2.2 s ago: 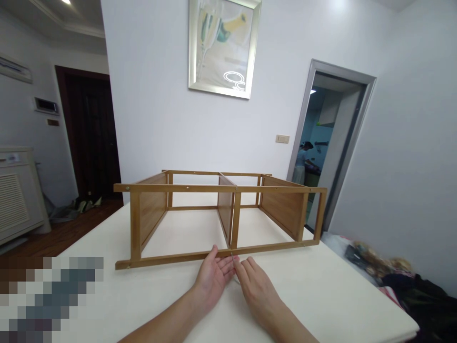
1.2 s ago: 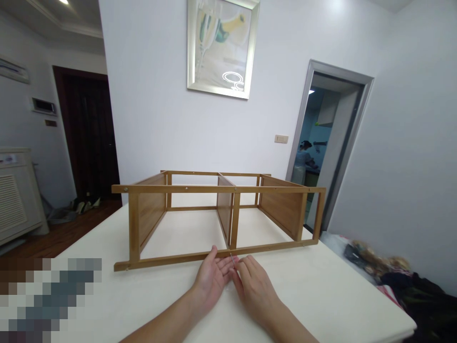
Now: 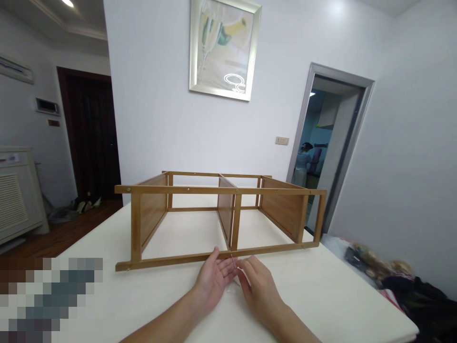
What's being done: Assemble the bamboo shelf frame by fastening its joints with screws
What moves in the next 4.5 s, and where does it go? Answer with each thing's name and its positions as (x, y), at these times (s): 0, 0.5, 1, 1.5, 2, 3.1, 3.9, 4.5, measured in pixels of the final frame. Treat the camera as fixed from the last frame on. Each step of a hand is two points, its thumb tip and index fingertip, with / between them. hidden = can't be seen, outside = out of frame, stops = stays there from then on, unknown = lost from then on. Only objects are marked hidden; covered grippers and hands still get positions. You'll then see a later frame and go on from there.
small metal hex key: (234, 264) (234, 265) (235, 266) (235, 266) (236, 266) (234, 264) (226, 251) (229, 242)
right hand: (242, 269)/(235, 268) (240, 268)/(241, 277) (239, 271)/(240, 279) (240, 271)/(238, 276) (241, 270)/(239, 276) (237, 271)/(236, 277) (234, 250)/(232, 258) (235, 241)/(233, 249)

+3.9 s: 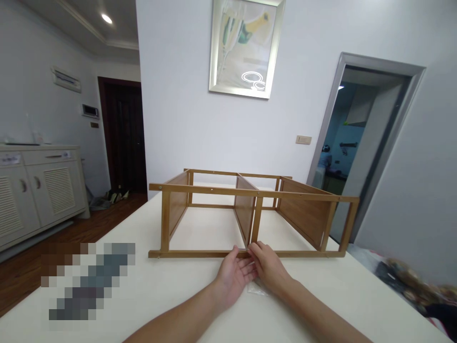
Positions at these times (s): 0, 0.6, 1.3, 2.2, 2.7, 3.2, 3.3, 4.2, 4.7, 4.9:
bamboo shelf frame: (246, 213) (249, 213) (256, 211) (262, 210) stops
small metal hex key: (245, 251) (248, 242) (256, 242) (268, 241) (229, 258) (201, 273) stops
left hand: (239, 243)/(249, 251) (239, 244)/(250, 254) (233, 277)/(223, 288) (187, 265)/(191, 267) (196, 261)/(191, 263) (195, 251)/(194, 251) (195, 254)/(193, 251) stops
right hand: (253, 251)/(251, 258) (255, 242)/(252, 250) (264, 242)/(260, 248) (277, 244)/(274, 245) (237, 260)/(233, 266) (207, 275)/(205, 283) (205, 278)/(204, 285) (208, 286)/(206, 292) (208, 283)/(206, 290) (209, 282)/(206, 290)

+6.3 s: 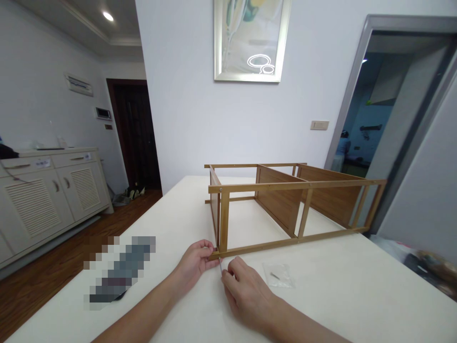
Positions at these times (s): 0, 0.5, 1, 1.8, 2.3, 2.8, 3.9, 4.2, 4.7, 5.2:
right hand: (232, 279)/(227, 288) (237, 274)/(223, 277) (228, 280)/(219, 279) (221, 283)/(221, 284) (230, 278)/(225, 282) (229, 280)/(224, 284) (222, 283)/(224, 288) (226, 276)/(225, 279) (229, 279)/(228, 289) (233, 290)/(219, 281)

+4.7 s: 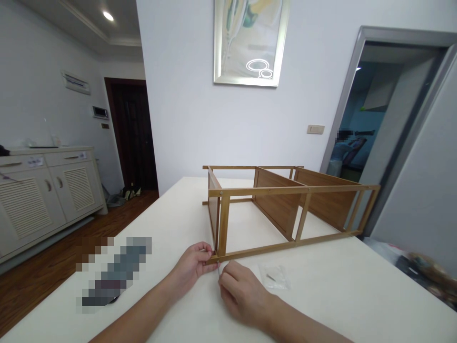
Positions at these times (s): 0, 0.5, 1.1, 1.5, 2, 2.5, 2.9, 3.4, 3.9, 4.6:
left hand: (214, 256)/(210, 251) (214, 255)/(209, 251) (215, 256)/(210, 252) (214, 254)/(210, 251) (214, 256)/(210, 251) (214, 255)/(210, 251) (214, 256)/(210, 251) (214, 255)/(210, 250) (214, 257)/(209, 252) (219, 265)/(213, 256)
right hand: (226, 281)/(224, 291) (230, 292)/(216, 283) (221, 281)/(218, 285) (225, 280)/(222, 283) (224, 283)/(220, 287) (223, 279)/(219, 286) (228, 283)/(225, 293) (222, 278)/(224, 287) (223, 277)/(225, 293) (223, 283)/(223, 290)

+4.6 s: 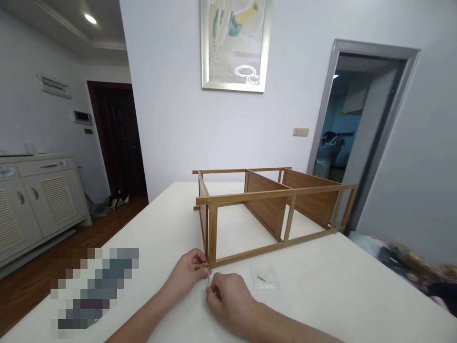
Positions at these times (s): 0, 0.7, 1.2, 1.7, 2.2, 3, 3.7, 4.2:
small metal hex key: (209, 279) (209, 282) (209, 281) (209, 281) (208, 281) (217, 232) (204, 212) (204, 211)
left hand: (209, 271)/(204, 262) (202, 272)/(204, 271) (203, 270)/(205, 269) (203, 269)/(205, 268) (203, 267)/(204, 265) (195, 234)/(192, 227) (207, 208)/(207, 200) (206, 209)/(206, 199)
right hand: (214, 288)/(214, 296) (214, 293)/(213, 296) (214, 293)/(212, 296) (215, 292)/(212, 295) (217, 286)/(215, 289) (227, 238)/(220, 234) (216, 220)/(204, 215) (217, 219)/(203, 214)

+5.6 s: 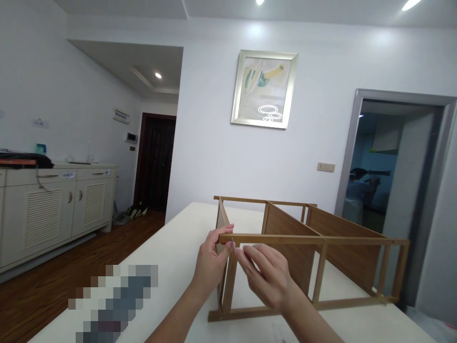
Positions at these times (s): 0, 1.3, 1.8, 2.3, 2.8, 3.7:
right hand: (246, 262)/(234, 253) (239, 261)/(230, 258) (237, 247)/(234, 246) (244, 252)/(241, 256) (239, 256)/(234, 260) (234, 256)/(236, 267)

